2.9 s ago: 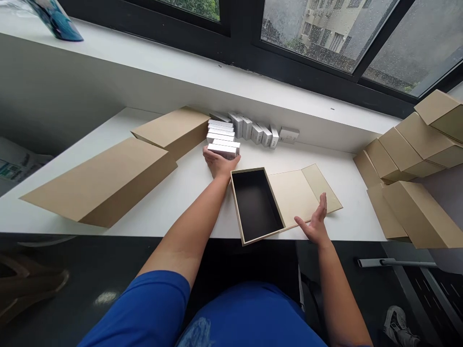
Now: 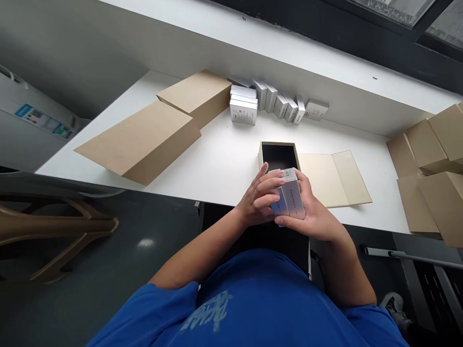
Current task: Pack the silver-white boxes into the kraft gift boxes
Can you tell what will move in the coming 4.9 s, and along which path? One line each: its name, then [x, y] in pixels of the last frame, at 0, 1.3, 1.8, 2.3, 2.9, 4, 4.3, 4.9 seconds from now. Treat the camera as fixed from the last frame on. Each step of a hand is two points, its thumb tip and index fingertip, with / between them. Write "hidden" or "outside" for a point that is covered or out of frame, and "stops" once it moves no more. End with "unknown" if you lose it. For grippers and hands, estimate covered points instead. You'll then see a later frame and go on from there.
kraft gift box: [295, 169] [296, 175] [298, 179] [302, 181] [304, 183] [314, 182] stops
stack of silver-white boxes: [287, 194] [282, 170] [293, 199] [295, 201] [318, 202] stops
left hand: [288, 218]/[276, 194] [273, 212]/[274, 187] [273, 218]/[275, 189] [275, 223]/[277, 192] [273, 222]/[276, 191] [302, 211]/[303, 201] [295, 211]/[300, 205] [264, 146]/[254, 128]
right hand: [274, 218]/[289, 168] [273, 172]/[277, 160] [274, 175]/[285, 188] [275, 173]/[284, 184] [284, 155]/[283, 165] [379, 183]/[373, 180] [367, 183]/[376, 176] [357, 151]/[373, 142]

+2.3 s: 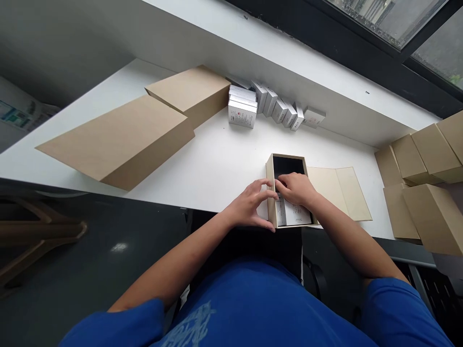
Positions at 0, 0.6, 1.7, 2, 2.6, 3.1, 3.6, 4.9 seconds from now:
kraft gift box: [300, 190] [302, 192] [309, 191] [310, 196] stops
stack of silver-white boxes: [293, 209] [316, 211] stops
silver-white box: [297, 118] [297, 118] [297, 118] [297, 118] [297, 118] [296, 117] [298, 121] [259, 124]
left hand: [273, 232]/[276, 200] [271, 232]/[275, 200] [300, 220]/[301, 210] [294, 221]/[300, 216] [261, 151]/[252, 133] [262, 146]/[257, 134] [264, 147]/[263, 140] [254, 124]/[252, 126]
right hand: [274, 180]/[282, 191] [285, 164]/[283, 173] [374, 195]/[368, 191] [360, 193]/[367, 186] [351, 161]/[365, 153] [294, 112]/[305, 111] [303, 132]/[300, 125] [307, 130]/[324, 115]

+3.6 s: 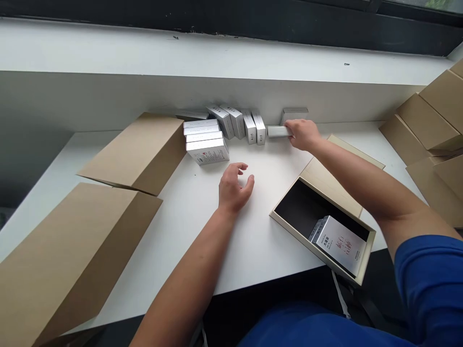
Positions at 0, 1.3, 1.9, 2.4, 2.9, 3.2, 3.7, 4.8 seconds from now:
silver-white box: [279, 131] [228, 164] [224, 165] [227, 194] [325, 193] hidden outside [398, 264]
silver-white box: [294, 115] [295, 116] [282, 126] [247, 159] [320, 187] [370, 224] [382, 208] [341, 216]
left hand: [250, 178]/[247, 170] [225, 162]/[227, 160] [228, 160]/[228, 161] [225, 165]/[249, 163] [335, 212]/[295, 169] [376, 261]/[340, 193] [408, 255]/[366, 166] [343, 242]/[344, 206]
right hand: [289, 139]/[283, 131] [293, 132]/[307, 109] [287, 135]/[292, 131] [243, 173]/[258, 178] [313, 230]/[317, 179] [369, 289]/[392, 162] [418, 218]/[374, 183] [386, 233]/[342, 213]

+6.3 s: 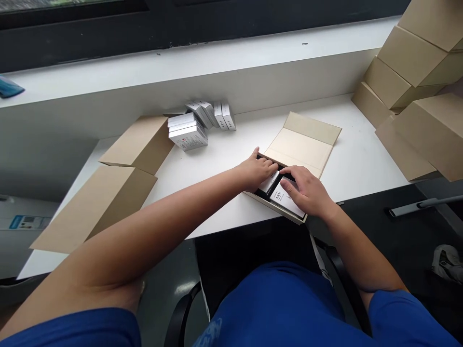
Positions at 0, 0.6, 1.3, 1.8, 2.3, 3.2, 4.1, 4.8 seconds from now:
kraft gift box: [286, 181] [263, 188] [263, 187] [263, 189] [254, 198] [252, 193] [255, 210] [258, 198]
silver-white box: [268, 180] [245, 198] [250, 202] [250, 202] [250, 202] [250, 202] hidden hidden
left hand: [254, 182]/[273, 174] [244, 216]/[241, 188] [267, 229]/[256, 207] [261, 227]/[257, 202] [230, 231]/[204, 203] [187, 186]/[187, 157] [191, 285]/[203, 260] [253, 228]/[242, 174]
right hand: [278, 181]/[278, 177] [319, 139]/[315, 142] [273, 140]/[280, 132] [284, 124]/[292, 123] [293, 203]/[296, 195] [293, 233]/[297, 173] unknown

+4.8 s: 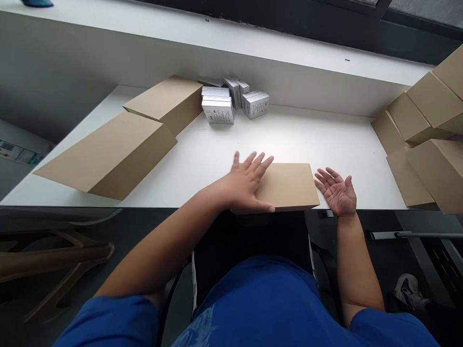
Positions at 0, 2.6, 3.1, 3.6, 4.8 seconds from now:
kraft gift box: [279, 186] [146, 84] stops
kraft gift box: [439, 173] hidden [458, 179] [350, 174] [288, 184]

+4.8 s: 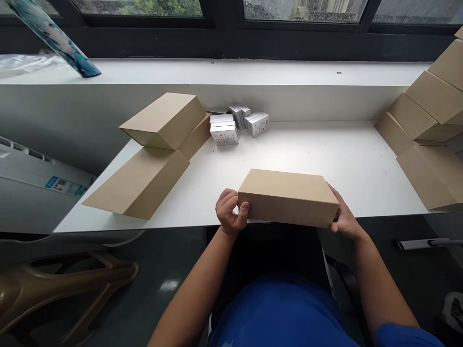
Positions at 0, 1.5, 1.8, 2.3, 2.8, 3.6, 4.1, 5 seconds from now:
kraft gift box: [288, 197] [313, 194] [313, 192] [313, 186] [314, 184] [314, 185] [310, 185] [308, 186]
stack of silver-white boxes: [224, 134] [219, 128] [222, 141] [219, 159] [238, 155] [258, 158] [260, 162] [317, 192]
left hand: [245, 201]/[239, 209] [228, 126]/[207, 126] [207, 133]/[228, 134] [196, 152]/[236, 151] [238, 160]/[226, 138] [265, 170]/[256, 143] [270, 166]/[264, 147] [319, 179]/[326, 181]
right hand: [329, 230]/[323, 184] [357, 197]/[356, 179] [361, 196]/[364, 180] [362, 194]/[366, 182] [360, 195]/[363, 182] [359, 199]/[358, 181] [355, 202]/[355, 182] [305, 215]/[319, 158]

